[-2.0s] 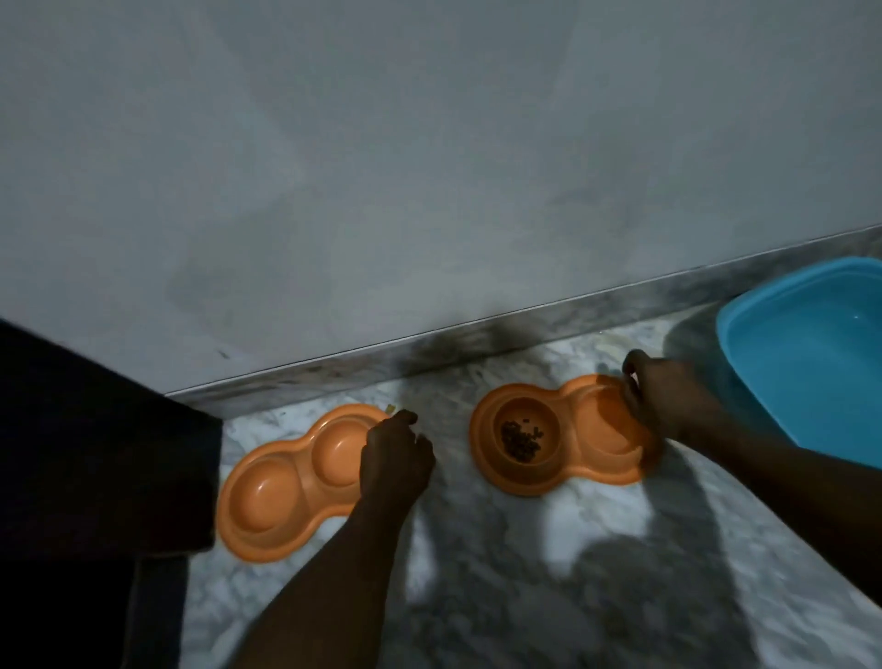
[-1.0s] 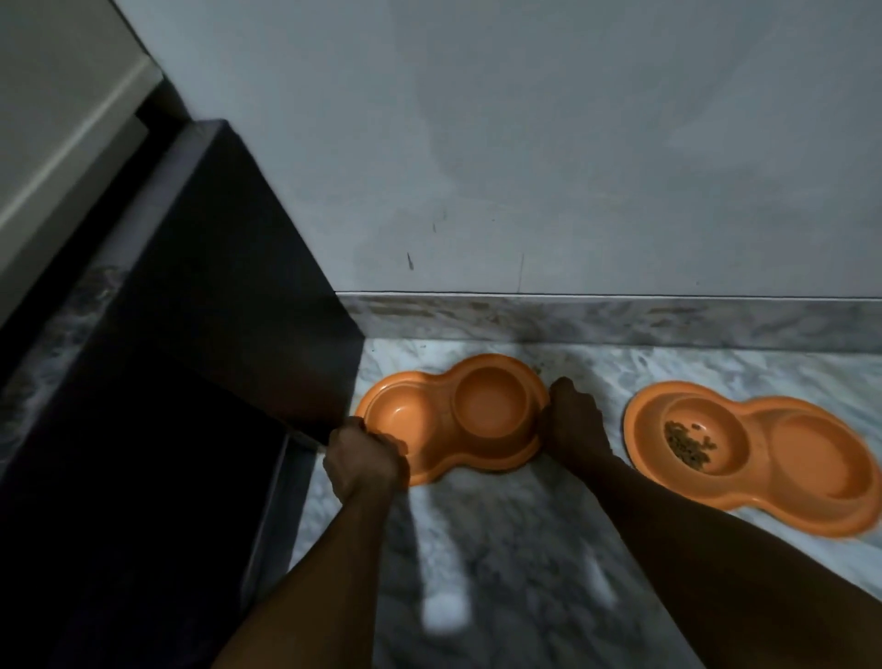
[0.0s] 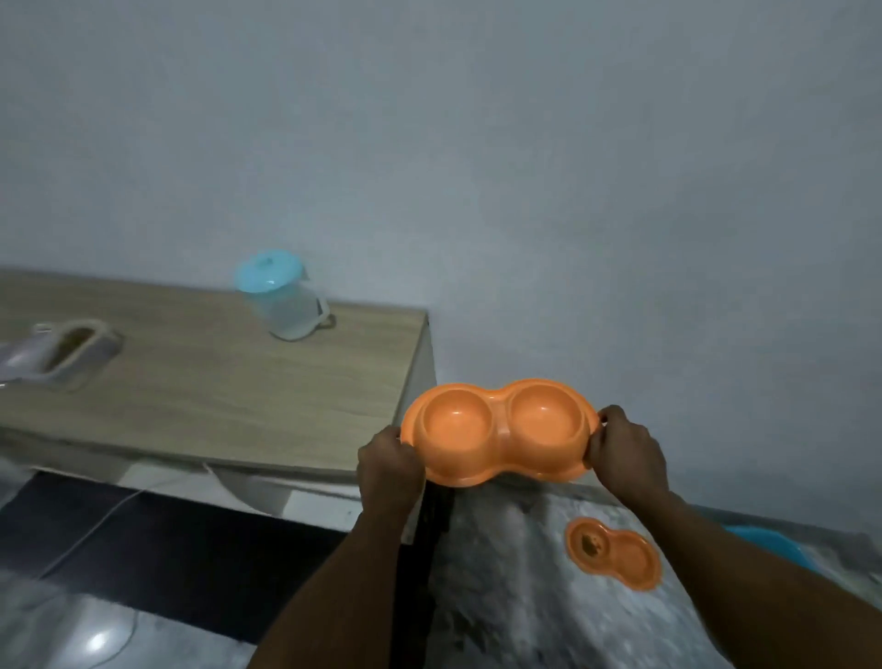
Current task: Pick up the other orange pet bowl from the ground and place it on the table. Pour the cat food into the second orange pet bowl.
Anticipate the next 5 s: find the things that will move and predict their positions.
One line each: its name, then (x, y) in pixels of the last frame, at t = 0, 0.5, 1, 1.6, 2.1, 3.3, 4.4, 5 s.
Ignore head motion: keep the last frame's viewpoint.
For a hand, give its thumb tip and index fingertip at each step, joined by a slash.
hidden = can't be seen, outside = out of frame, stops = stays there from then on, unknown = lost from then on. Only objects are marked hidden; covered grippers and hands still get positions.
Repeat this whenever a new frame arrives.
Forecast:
orange double pet bowl: (500, 432) (193, 466) (140, 388) (174, 375) (169, 382) stops
clear plastic cat food container: (76, 353) (76, 353) (76, 353) (76, 353) (76, 353) (71, 311) (158, 344) (146, 341)
left hand: (406, 448)/(416, 452) (51, 500)/(77, 491) (30, 406)/(60, 394) (109, 376)/(116, 381) (79, 348)/(84, 352) (37, 302)/(34, 307) (97, 400)/(138, 353) (108, 399)/(141, 353)
right hand: (599, 432)/(601, 427) (336, 448)/(344, 445) (243, 389)/(251, 388) (243, 386)/(248, 385) (227, 353)/(246, 350) (67, 298)/(69, 290) (145, 307)/(165, 321) (118, 306)/(157, 308)

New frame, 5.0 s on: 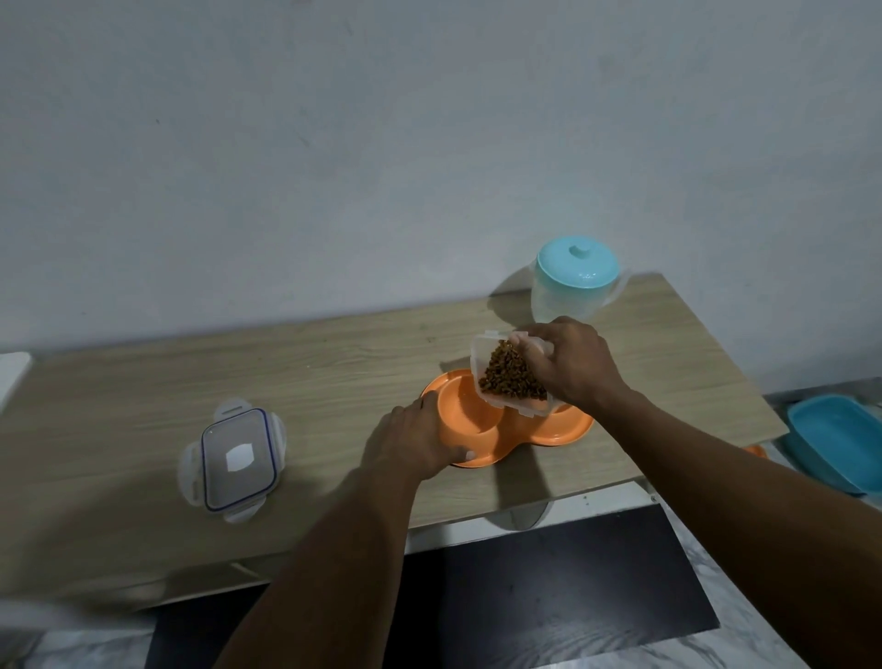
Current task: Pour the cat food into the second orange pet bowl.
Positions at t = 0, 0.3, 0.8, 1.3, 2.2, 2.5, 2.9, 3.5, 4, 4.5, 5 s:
clear plastic cat food container: (514, 372) (509, 374) (503, 373) (505, 372) (503, 373) (503, 372) (509, 370) (499, 366) (395, 365) (348, 417) (344, 423)
left hand: (476, 457)/(439, 396) (475, 458)/(438, 397) (473, 456)/(439, 397) (474, 457)/(440, 396) (472, 456)/(440, 396) (473, 454)/(439, 398) (471, 453)/(438, 398) (480, 441)/(447, 395) (368, 369)/(371, 379) (316, 422)/(320, 422) (309, 424)/(310, 420)
right hand: (516, 334)/(517, 329) (503, 335)/(506, 327) (494, 336)/(498, 325) (494, 335)/(501, 324) (493, 337)/(500, 326) (493, 337)/(500, 326) (502, 330)/(512, 326) (540, 345)/(523, 348) (434, 350)/(424, 349) (375, 418)/(378, 408) (368, 426)/(375, 417)

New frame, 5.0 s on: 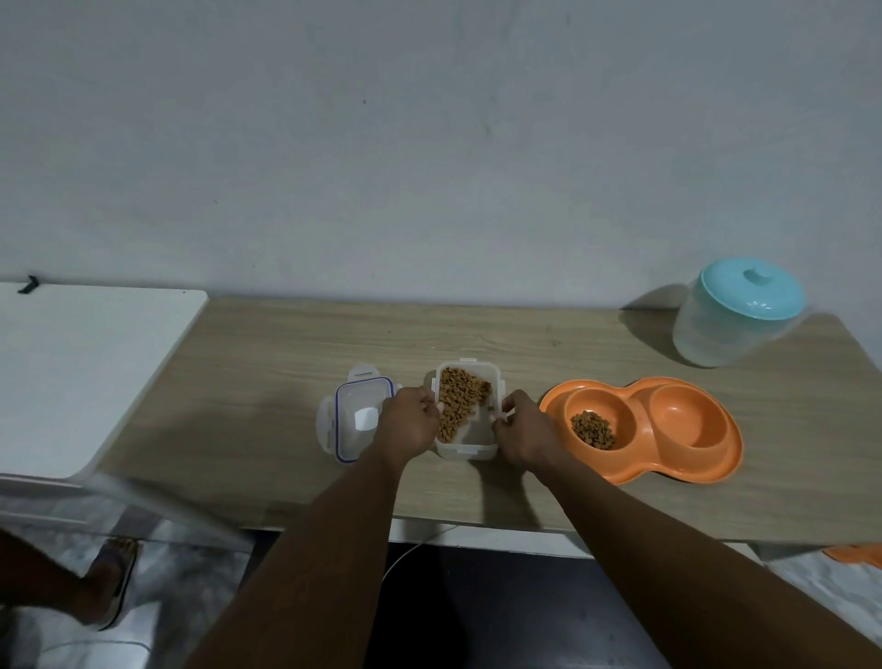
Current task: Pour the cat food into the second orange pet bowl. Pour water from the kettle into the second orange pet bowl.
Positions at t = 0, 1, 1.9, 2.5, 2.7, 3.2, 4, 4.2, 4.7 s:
clear pitcher with blue lid: (736, 310) (736, 310) (742, 308) (763, 321) (777, 331) (786, 350) (803, 334) (815, 324) (825, 315)
left hand: (439, 403)/(437, 399) (512, 366)/(502, 367) (669, 454)/(644, 387) stops
right hand: (494, 417)/(499, 409) (618, 364)/(613, 379) (810, 260)/(764, 284) (808, 277)/(784, 290) (820, 288)/(799, 299) (811, 309)/(799, 319) (831, 290)/(825, 289) (845, 278)/(839, 276) (858, 267)/(847, 266)

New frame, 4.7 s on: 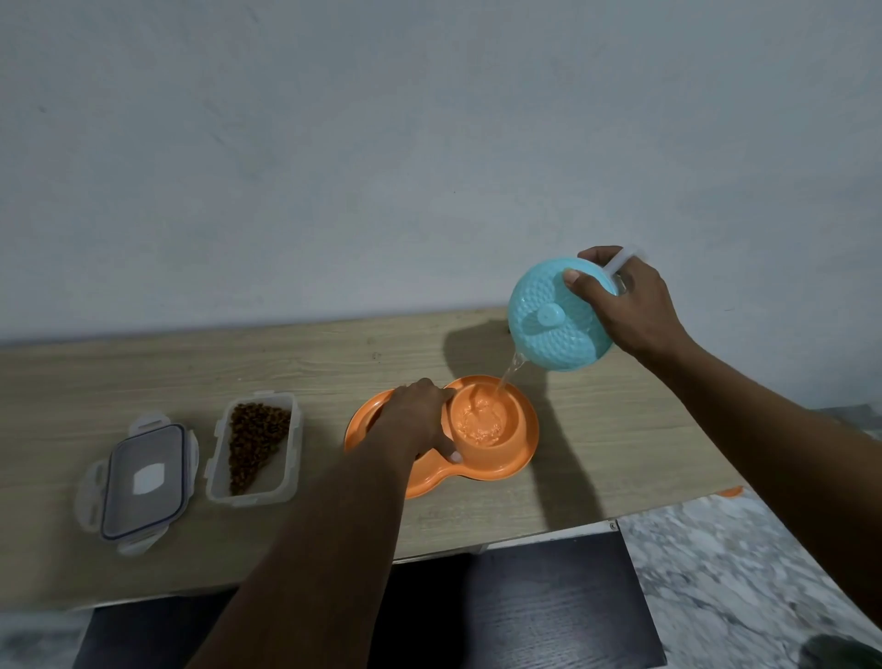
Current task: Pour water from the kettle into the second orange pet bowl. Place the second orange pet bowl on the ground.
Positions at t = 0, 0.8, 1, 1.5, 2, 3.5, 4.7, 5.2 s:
orange double pet bowl: (442, 435) (442, 435) (442, 435) (442, 435) (442, 435) (521, 494) outside outside
clear pitcher with blue lid: (564, 314) (560, 343) stops
left hand: (462, 463)/(454, 394) (462, 465)/(454, 393) (460, 465)/(453, 392) (468, 467)/(443, 384) (449, 465)/(385, 388) (383, 516)/(389, 504) outside outside
right hand: (572, 270)/(579, 264) (592, 301)/(592, 317) (590, 297)/(586, 311) (634, 315)/(604, 329) (596, 379)/(590, 389) (644, 474)/(648, 483) outside outside

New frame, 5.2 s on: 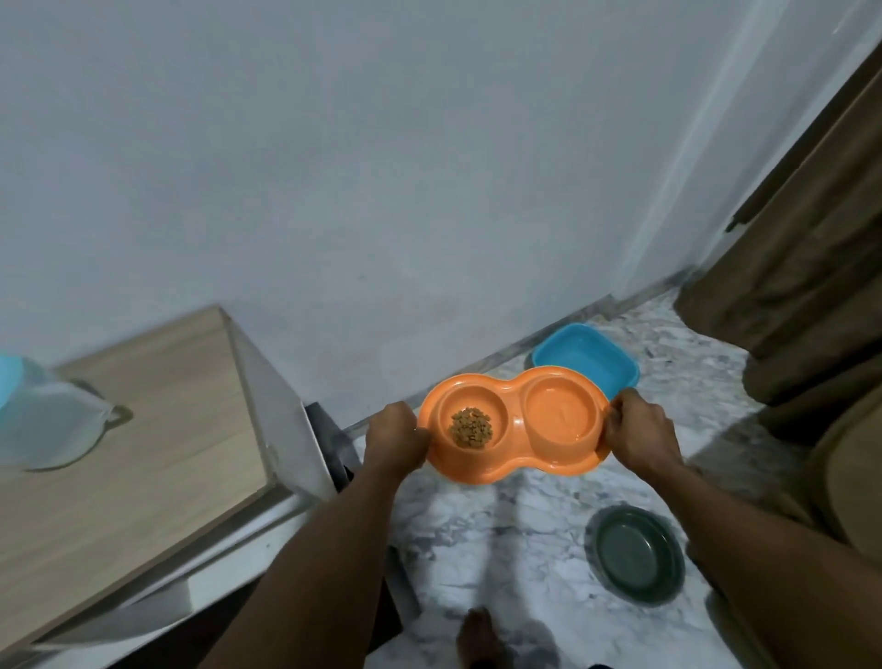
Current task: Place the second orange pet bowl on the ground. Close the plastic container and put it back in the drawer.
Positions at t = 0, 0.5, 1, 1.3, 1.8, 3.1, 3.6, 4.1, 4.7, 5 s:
orange double pet bowl: (515, 423) (506, 406) (496, 448) (490, 455) (490, 457) (486, 457) (486, 457) hidden hidden hidden
left hand: (415, 436)/(417, 433) (441, 418)/(441, 418) (454, 464)/(453, 461) (454, 470)/(453, 468) (454, 473)/(453, 470) (381, 310)/(358, 292) outside outside outside outside
right hand: (611, 409)/(613, 414) (570, 395)/(572, 396) (537, 434)/(538, 434) (528, 444)/(529, 444) (527, 444)/(527, 444) (419, 285)/(404, 265) (104, 530)/(90, 468) outside outside outside

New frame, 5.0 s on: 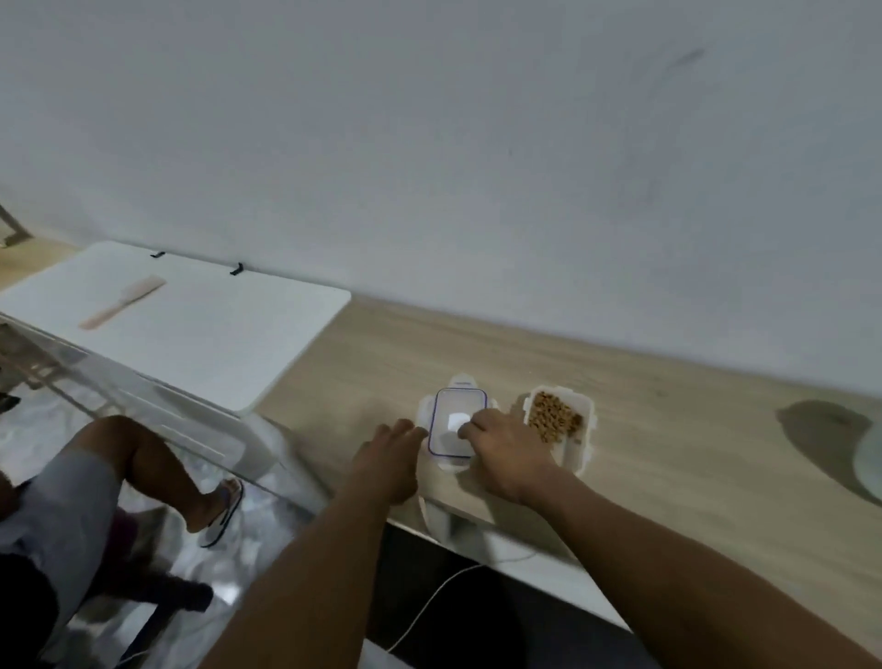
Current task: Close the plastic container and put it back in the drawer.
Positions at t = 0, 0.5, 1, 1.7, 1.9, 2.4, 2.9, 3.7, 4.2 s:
clear plastic cat food container: (560, 428) (560, 428) (560, 428) (560, 428) (560, 428) (548, 442) (550, 443) (555, 436) (554, 435)
clear clip lid with blue seal: (456, 422) (456, 422) (445, 412) (546, 426) (553, 427) (552, 435) (555, 435) (560, 429) (559, 428)
left hand: (405, 470)/(423, 428) (405, 461)/(431, 426) (426, 432)/(425, 407) (523, 408)/(507, 421) (520, 398)/(512, 405) (513, 401)/(512, 404) (536, 410)/(522, 421) (538, 405)/(532, 413) (542, 401)/(541, 391)
right hand: (480, 456)/(469, 433) (449, 469)/(454, 450) (455, 414)/(453, 405) (583, 399)/(590, 404) (586, 403)/(596, 400) (580, 414)/(587, 416) (585, 411)/(586, 414) (591, 401)/(587, 414) (591, 399)/(583, 401)

